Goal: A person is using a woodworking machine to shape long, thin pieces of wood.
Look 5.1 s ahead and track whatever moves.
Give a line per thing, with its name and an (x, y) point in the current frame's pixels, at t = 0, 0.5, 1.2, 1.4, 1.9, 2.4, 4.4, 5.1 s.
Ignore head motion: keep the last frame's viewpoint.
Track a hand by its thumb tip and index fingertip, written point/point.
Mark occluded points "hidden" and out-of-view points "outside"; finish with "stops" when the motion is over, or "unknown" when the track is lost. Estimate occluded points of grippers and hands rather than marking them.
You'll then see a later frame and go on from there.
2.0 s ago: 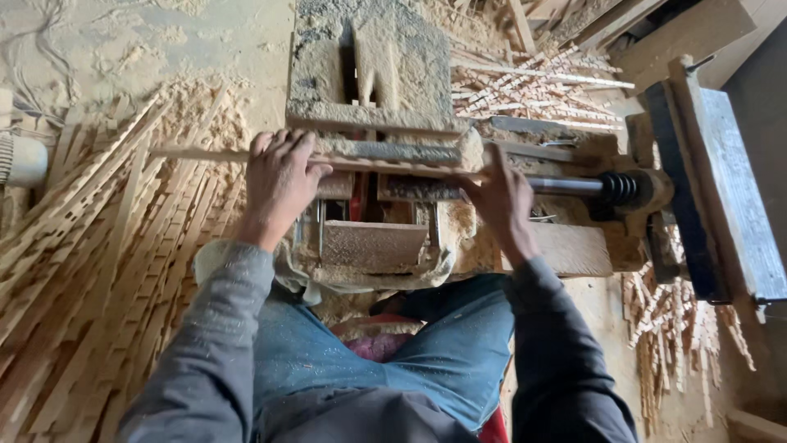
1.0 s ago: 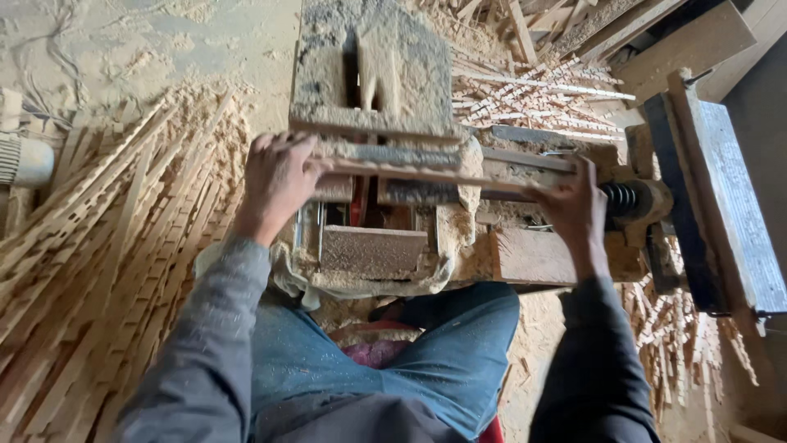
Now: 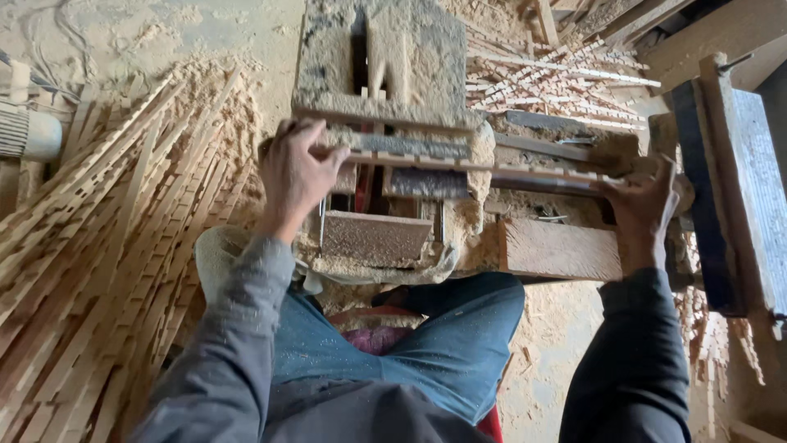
short notched wooden strip: (475, 167) (495, 187) (695, 36) hidden hidden hidden hidden hidden
long notched wooden strip: (120, 221) (120, 221) (120, 221) (120, 221) (120, 221) (54, 289) (266, 179) (109, 151)
left hand: (345, 148)/(323, 124) (309, 157)/(297, 123) (180, 269)/(161, 246) (134, 329)/(115, 323) (63, 305)/(41, 311) (94, 291)/(92, 302) unknown
right hand: (591, 179)/(653, 151) (586, 248)/(606, 259) (691, 137)/(673, 152) (566, 203)/(555, 210) (543, 276)/(536, 282) (561, 308)/(554, 307) (539, 204)/(549, 195) (409, 179)/(404, 170)

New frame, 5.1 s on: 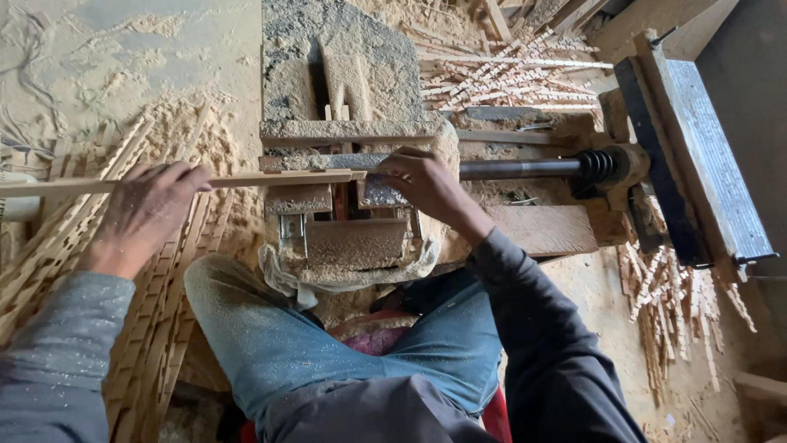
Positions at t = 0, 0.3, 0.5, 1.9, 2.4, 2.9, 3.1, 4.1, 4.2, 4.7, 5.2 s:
long notched wooden strip: (98, 186) (91, 184) (94, 187) (142, 167) (168, 185) (178, 170) (206, 181) (235, 152) (238, 162) (236, 180) (257, 151)
sawdust-covered sliding machine carriage: (350, 164) (350, 164) (350, 164) (350, 144) (349, 165) (351, 152) (351, 162) (348, 139) (350, 147) (352, 165) (349, 137)
left hand: (182, 197)/(204, 177) (193, 197)/(209, 169) (270, 187)/(269, 153) (300, 162)/(289, 149) (300, 181)/(288, 155) (295, 164)/(287, 154) (306, 178)/(288, 156) (302, 148)/(289, 148) (299, 153)/(287, 152) (307, 183)/(288, 154) (305, 155)/(288, 134)
right hand: (382, 177)/(377, 169) (361, 176)/(365, 172) (365, 175)/(364, 170) (395, 157)/(407, 155) (402, 179)/(428, 171) (394, 165)/(432, 145) (431, 178)/(473, 152) (462, 152)/(503, 130) (451, 161)/(486, 134) (445, 180)/(461, 174) (445, 155)/(462, 128)

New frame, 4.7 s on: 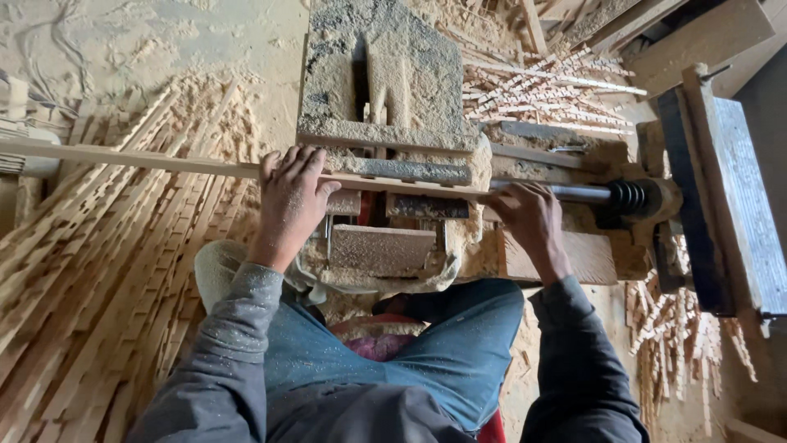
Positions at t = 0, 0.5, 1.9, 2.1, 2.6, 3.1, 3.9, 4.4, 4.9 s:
long notched wooden strip: (268, 172) (291, 144) (355, 173) (361, 143) (398, 151) (424, 179) (462, 154) (495, 151) (520, 187)
sawdust-covered sliding machine carriage: (385, 170) (385, 142) (390, 164) (391, 135) (391, 140) (388, 163) (388, 136) (391, 132) (388, 162)
left hand: (340, 184)/(324, 153) (339, 154)/(326, 131) (336, 175)/(326, 147) (328, 145)/(325, 133) (338, 144)/(327, 141) (346, 178)/(326, 148) (332, 139)/(325, 142) (331, 134)/(325, 138) (334, 160)/(327, 146)
right hand: (480, 198)/(497, 195) (482, 172)/(504, 148) (547, 193)/(594, 168) (547, 173)/(591, 144) (575, 174)/(617, 147) (472, 194)/(502, 196) (515, 173)/(537, 172) (546, 169)/(569, 167) (487, 191)/(511, 193)

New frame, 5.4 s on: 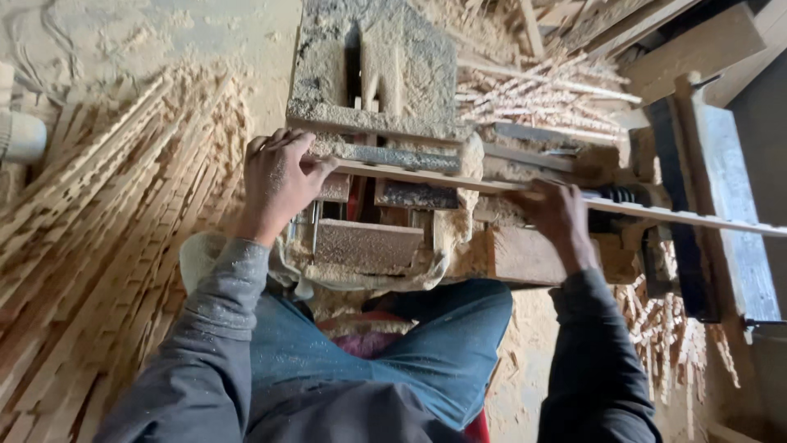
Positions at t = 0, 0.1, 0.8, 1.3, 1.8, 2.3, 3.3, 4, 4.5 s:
long notched wooden strip: (541, 193) (548, 195) (559, 176) (285, 104) (111, 160) (127, 161) (176, 138) (204, 138) (231, 165)
left hand: (333, 158)/(313, 145) (340, 169)/(313, 148) (439, 206)/(431, 157) (288, 89)/(295, 90) (235, 154)/(231, 165) (308, 175)/(309, 152) (319, 149)/(311, 132) (321, 157)/(312, 137) (327, 176)/(310, 150)
right hand: (499, 197)/(528, 200) (513, 198)/(539, 204) (511, 187)/(546, 185) (475, 160)/(478, 156) (382, 187)/(382, 182) (387, 178)/(388, 178) (409, 159)/(425, 158) (430, 167)/(458, 167) (461, 192)/(495, 190)

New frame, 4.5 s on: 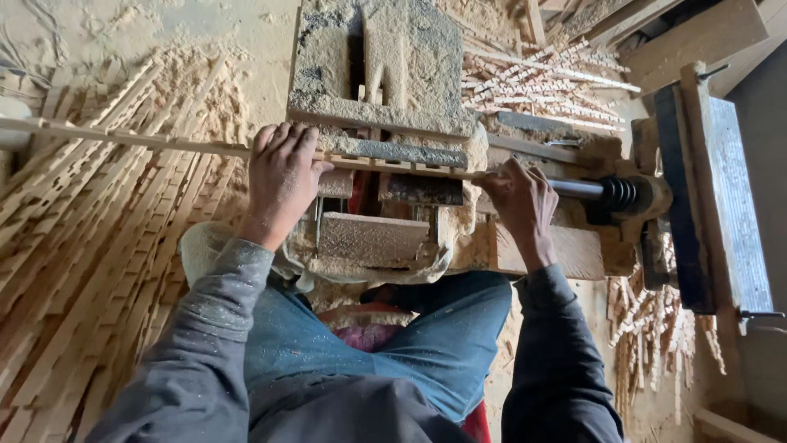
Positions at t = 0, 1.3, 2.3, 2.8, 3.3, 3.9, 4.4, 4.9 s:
long notched wooden strip: (234, 150) (285, 126) (314, 161) (324, 143) (355, 148) (383, 166) (421, 140) (461, 143)
sawdust-covered sliding machine carriage: (380, 153) (383, 127) (385, 155) (382, 140) (382, 142) (383, 153) (383, 124) (383, 121)
left hand: (333, 162)/(316, 134) (328, 137)/(317, 122) (328, 168)/(318, 135) (329, 147)/(316, 132) (321, 141)/(315, 131) (324, 163)/(314, 137) (322, 128)/(315, 118) (321, 130)/(312, 124)
right hand: (471, 179)/(505, 177) (518, 163)/(564, 142) (466, 186)/(484, 182) (485, 171)/(528, 142) (523, 179)/(568, 153) (458, 184)/(485, 160) (481, 157)/(515, 137) (517, 159)/(553, 138)

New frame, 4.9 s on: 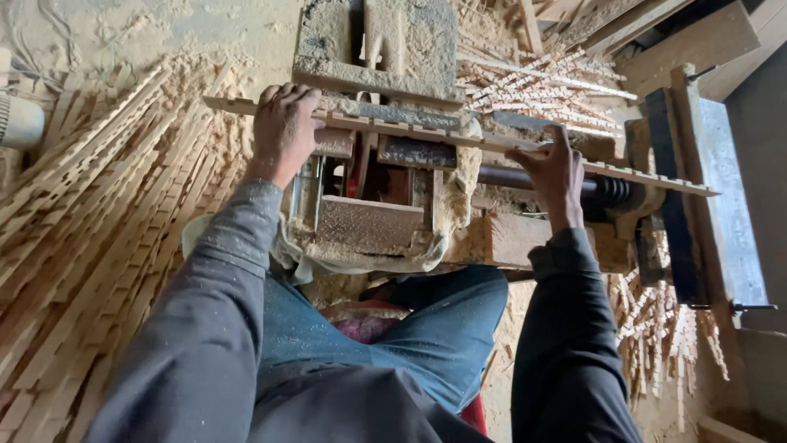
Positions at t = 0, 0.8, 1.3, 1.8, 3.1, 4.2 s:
long notched wooden strip: (453, 138) (490, 178) (499, 150) (535, 155) (601, 239) hidden
sawdust-covered sliding machine carriage: (378, 114) (377, 144) (375, 115) (379, 118) (367, 149) (367, 149)
left hand: (319, 125)/(310, 118) (325, 147)/(316, 124) (321, 114)/(317, 104) (343, 126)/(320, 111) (378, 345)/(382, 335) (168, 300)/(176, 291)
right hand: (506, 154)/(540, 135) (458, 178)/(479, 161) (477, 153)/(491, 156) (509, 159)/(521, 163) (573, 271)/(559, 249) (528, 273)/(529, 269)

